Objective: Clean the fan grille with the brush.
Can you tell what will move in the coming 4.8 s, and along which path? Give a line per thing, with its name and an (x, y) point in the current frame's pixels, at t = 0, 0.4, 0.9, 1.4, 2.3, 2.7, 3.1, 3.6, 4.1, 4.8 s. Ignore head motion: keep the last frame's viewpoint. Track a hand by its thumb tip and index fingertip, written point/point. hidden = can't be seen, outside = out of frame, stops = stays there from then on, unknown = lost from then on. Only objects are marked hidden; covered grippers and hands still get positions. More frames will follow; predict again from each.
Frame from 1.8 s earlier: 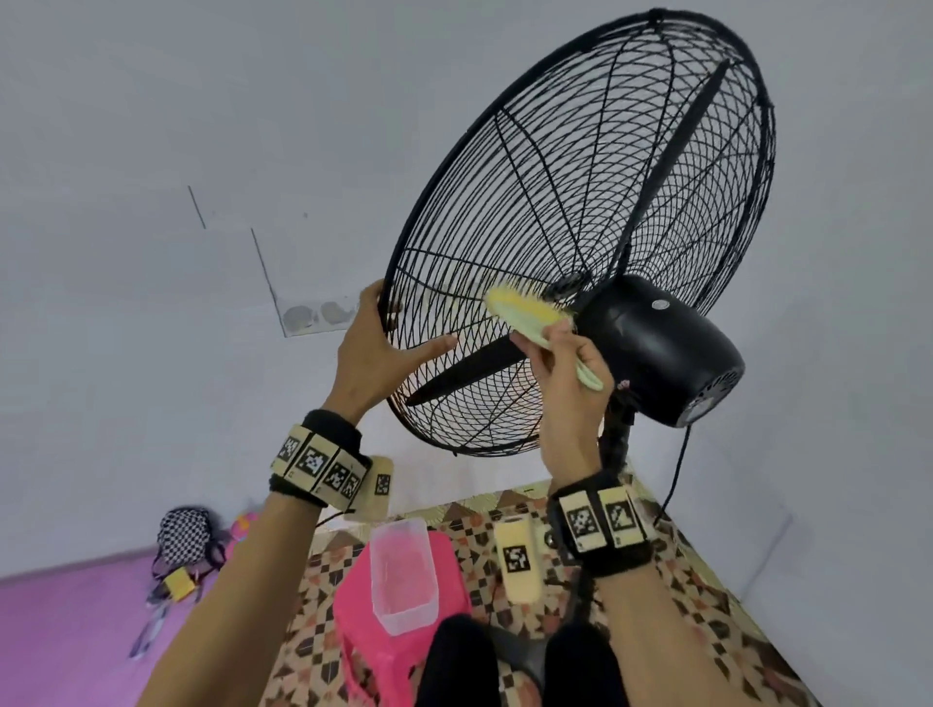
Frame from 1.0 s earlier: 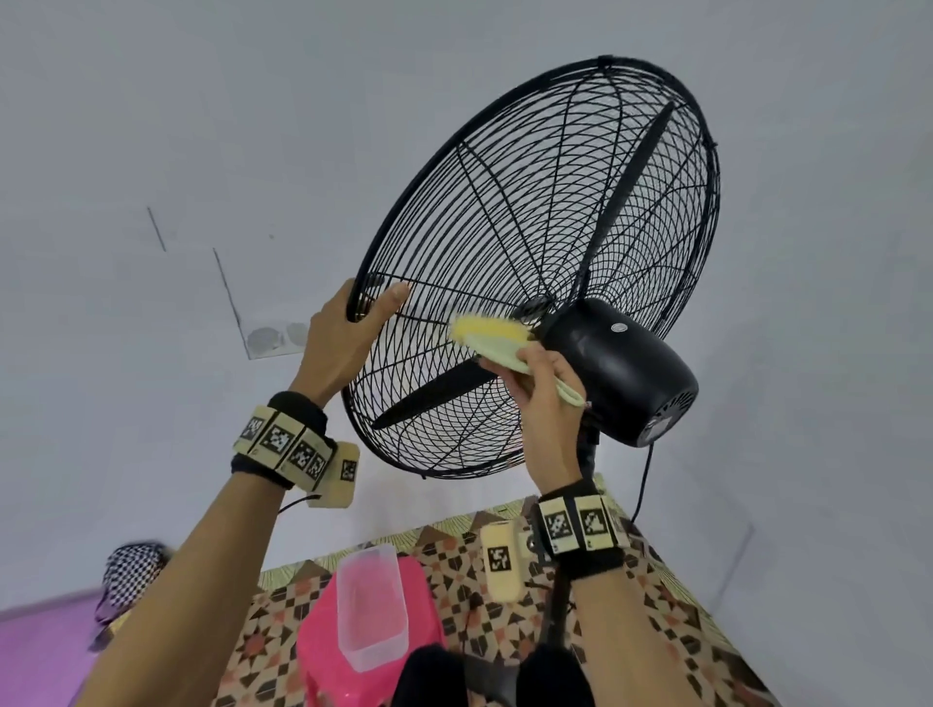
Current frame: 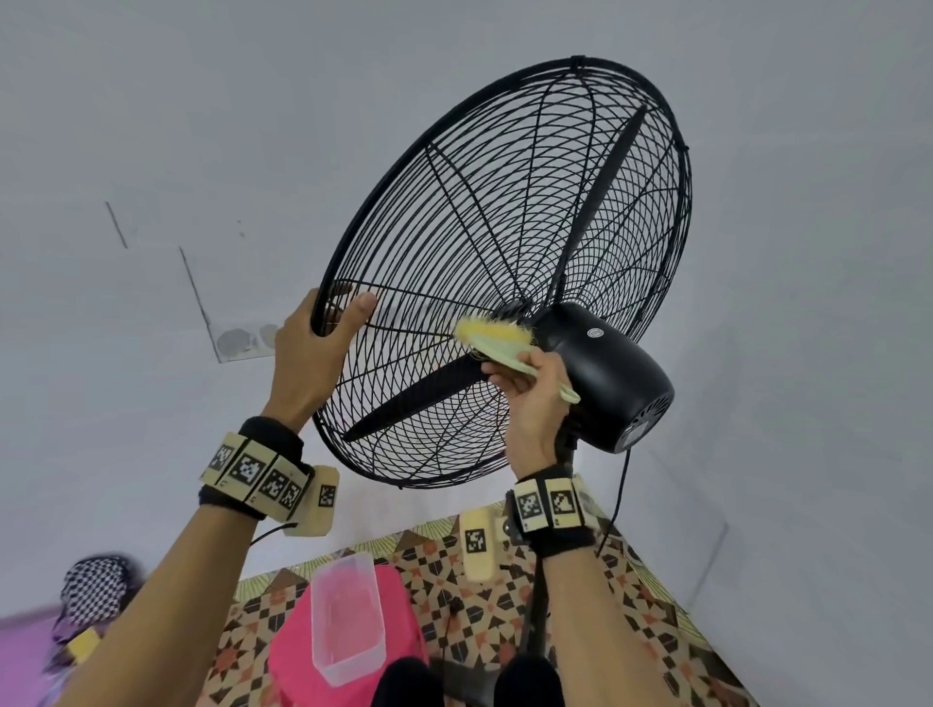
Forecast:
pale green brush with yellow bristles: (497, 343) (504, 339) (483, 355) (497, 367) (351, 320) (350, 307) (293, 302) (315, 354) (324, 388) (344, 345)
left hand: (363, 290)/(360, 304) (363, 291)/(360, 303) (361, 292)/(358, 304) (361, 297)/(356, 312) (365, 443)/(337, 379) (372, 440)/(338, 382) (373, 440)/(334, 381) (355, 444)/(334, 404) (360, 442)/(344, 405) (369, 437)/(347, 393)
right hand: (531, 357)/(523, 359) (538, 360)/(526, 361) (517, 372)/(507, 377) (533, 381)/(526, 388) (347, 393)/(340, 316) (387, 356)/(343, 287) (334, 336)/(308, 308) (323, 406)/(295, 373) (336, 432)/(306, 412) (363, 390)/(334, 360)

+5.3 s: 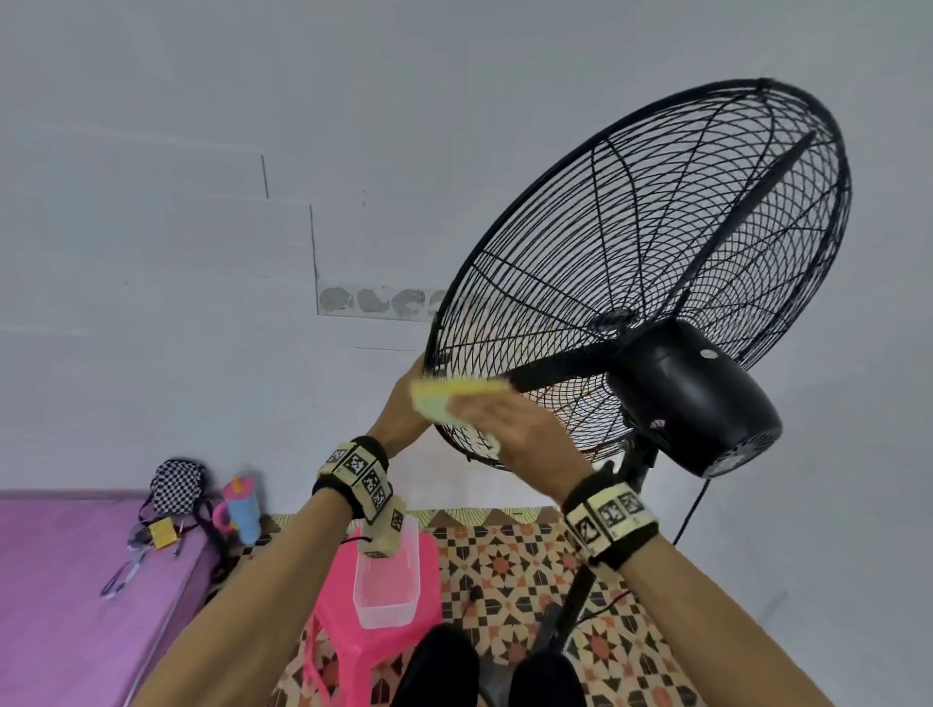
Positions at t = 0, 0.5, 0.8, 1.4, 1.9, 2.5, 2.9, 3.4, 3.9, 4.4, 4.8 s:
pale green brush with yellow bristles: (453, 399) (469, 408) (477, 377) (522, 355) (528, 339) (517, 387) (529, 394) (552, 363) (624, 352) (557, 394) (558, 399)
left hand: (471, 395)/(455, 358) (461, 277)/(478, 308) (461, 280)/(459, 293) (467, 275)/(477, 293) (466, 274)/(479, 297) (467, 278)/(479, 295) (465, 280)/(478, 297) (465, 282)/(479, 299) (491, 299)/(480, 286) (484, 302)/(472, 292) (499, 332)/(468, 292)
right hand: (488, 419)/(459, 395) (498, 440)/(467, 417) (504, 414)/(479, 384) (532, 395)/(529, 365) (545, 377)/(540, 349) (542, 418)/(530, 388) (553, 429)/(536, 398) (574, 392)/(565, 367) (620, 372)/(668, 351) (567, 404)/(582, 417) (578, 411)/(577, 417)

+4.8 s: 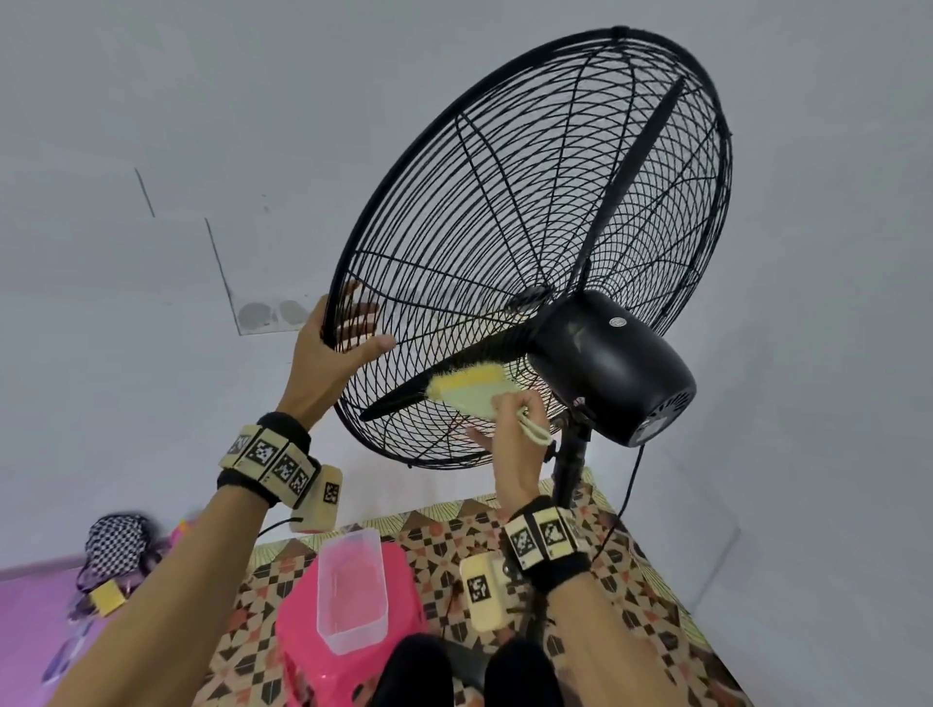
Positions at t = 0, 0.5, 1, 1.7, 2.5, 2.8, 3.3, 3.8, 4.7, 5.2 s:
pale green brush with yellow bristles: (477, 391) (502, 357) (503, 355) (514, 345) (521, 341) (518, 359) (529, 352) (516, 389) (506, 401) (504, 385)
right hand: (498, 401)/(499, 406) (526, 370)/(529, 379) (520, 369)/(525, 379) (538, 353)/(542, 367) (544, 356)/(547, 366) (539, 360)/(556, 337) (532, 357)/(560, 326) (521, 380)/(541, 338) (535, 401)/(551, 385) (525, 386)/(552, 373)

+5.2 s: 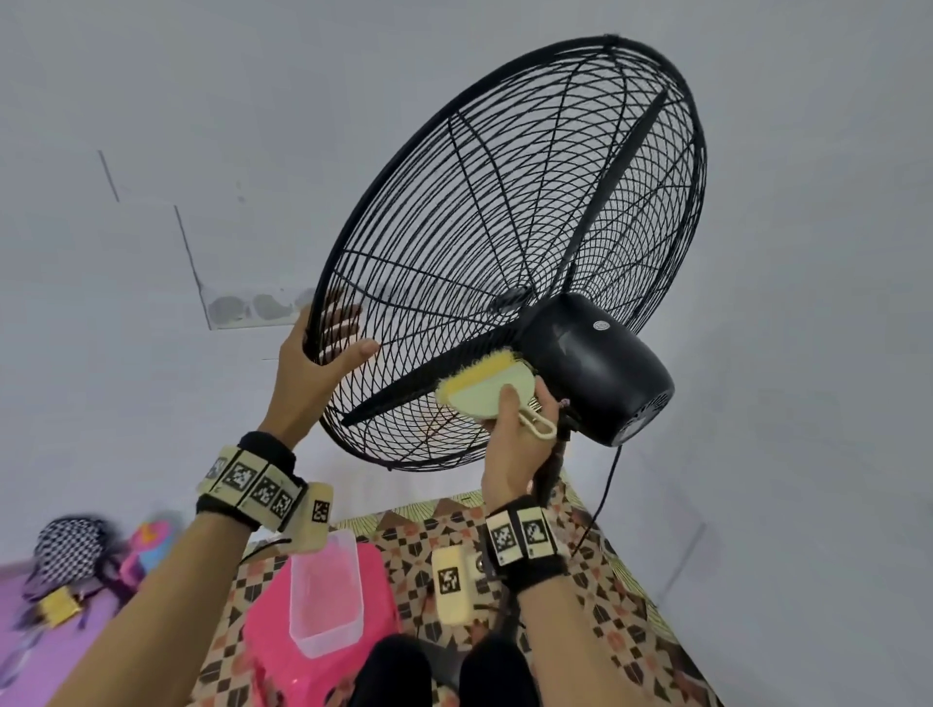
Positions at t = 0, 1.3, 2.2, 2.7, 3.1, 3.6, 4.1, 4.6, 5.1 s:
pale green brush with yellow bristles: (488, 385) (456, 408) (421, 420) (376, 450) (319, 446) (325, 450) (365, 456) (380, 475) (351, 464)
left hand: (374, 341)/(350, 298) (365, 365)/(341, 331) (362, 370)/(340, 334) (316, 344)/(342, 333) (319, 344)/(331, 337) (324, 348)/(332, 345) (323, 351)/(334, 345) (323, 353)/(333, 348) (350, 386)/(338, 343)
right hand: (509, 385)/(536, 373) (472, 437)/(510, 414) (432, 449)/(478, 423) (388, 484)/(430, 446) (298, 468)/(297, 456) (302, 468)/(306, 456) (338, 468)/(341, 453) (351, 495)/(359, 481) (329, 488)/(330, 469)

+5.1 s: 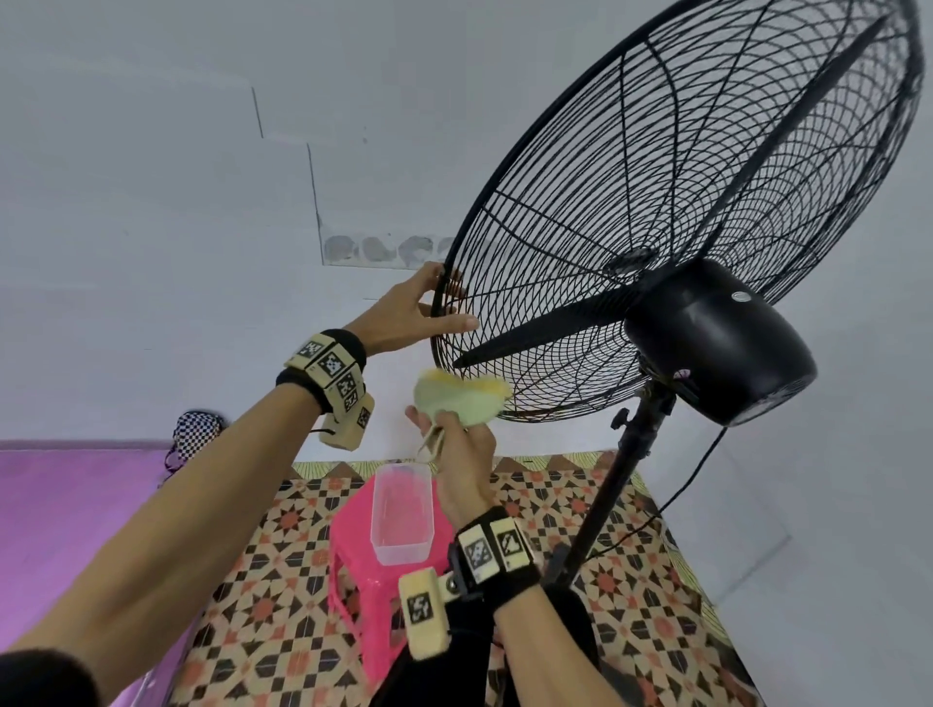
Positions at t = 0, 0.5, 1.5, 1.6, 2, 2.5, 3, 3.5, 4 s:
pale green brush with yellow bristles: (461, 396) (456, 387) (481, 418) (495, 432) (493, 428) (489, 418) (516, 373) (516, 403) (524, 403)
left hand: (474, 322)/(462, 281) (474, 322)/(462, 280) (475, 326)/(461, 285) (476, 329)/(460, 287) (480, 327)/(461, 286) (478, 325)/(456, 285) (493, 332)/(456, 281) (493, 322)/(454, 273) (491, 324)/(455, 274)
right hand: (440, 414)/(442, 398) (435, 412)/(440, 396) (481, 431)/(474, 431) (486, 440)/(481, 443) (489, 438)/(484, 441) (494, 439)/(498, 430) (529, 400)/(570, 373) (527, 421)/(560, 401) (535, 424)/(564, 395)

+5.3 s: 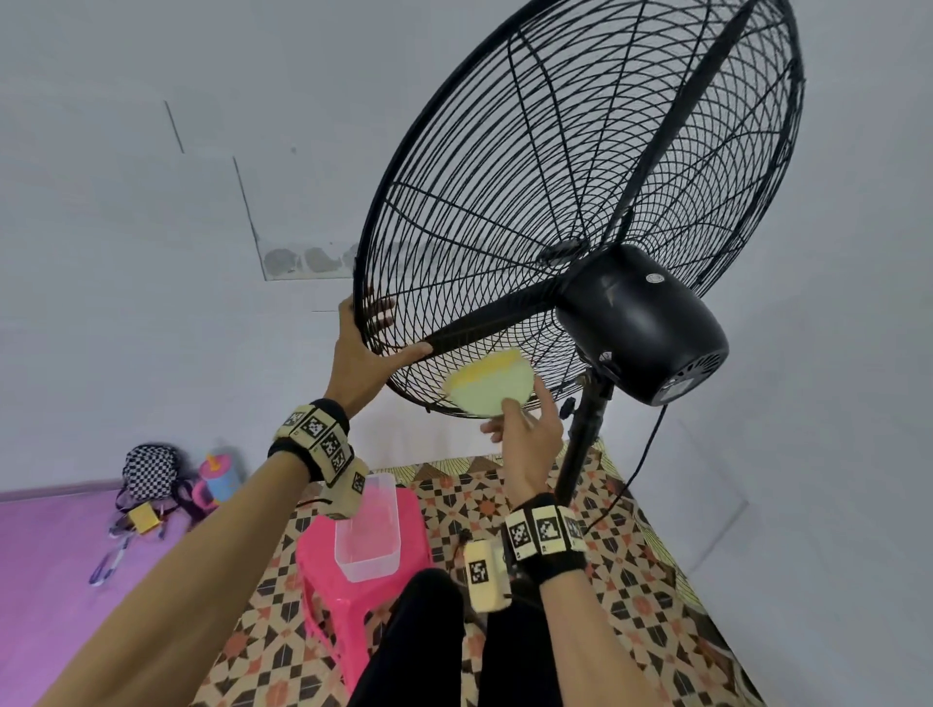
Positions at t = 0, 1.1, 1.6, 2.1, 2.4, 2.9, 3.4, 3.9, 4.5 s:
pale green brush with yellow bristles: (490, 382) (509, 377) (524, 356) (526, 344) (527, 364) (523, 349) (537, 343) (534, 357) (546, 338)
right hand: (511, 402)/(541, 372) (528, 396)/(551, 363) (547, 378)/(570, 342) (545, 372)/(574, 340) (543, 388)/(575, 362) (526, 375)/(552, 364) (539, 365)/(563, 337) (533, 367)/(556, 337) (543, 367)/(566, 339)

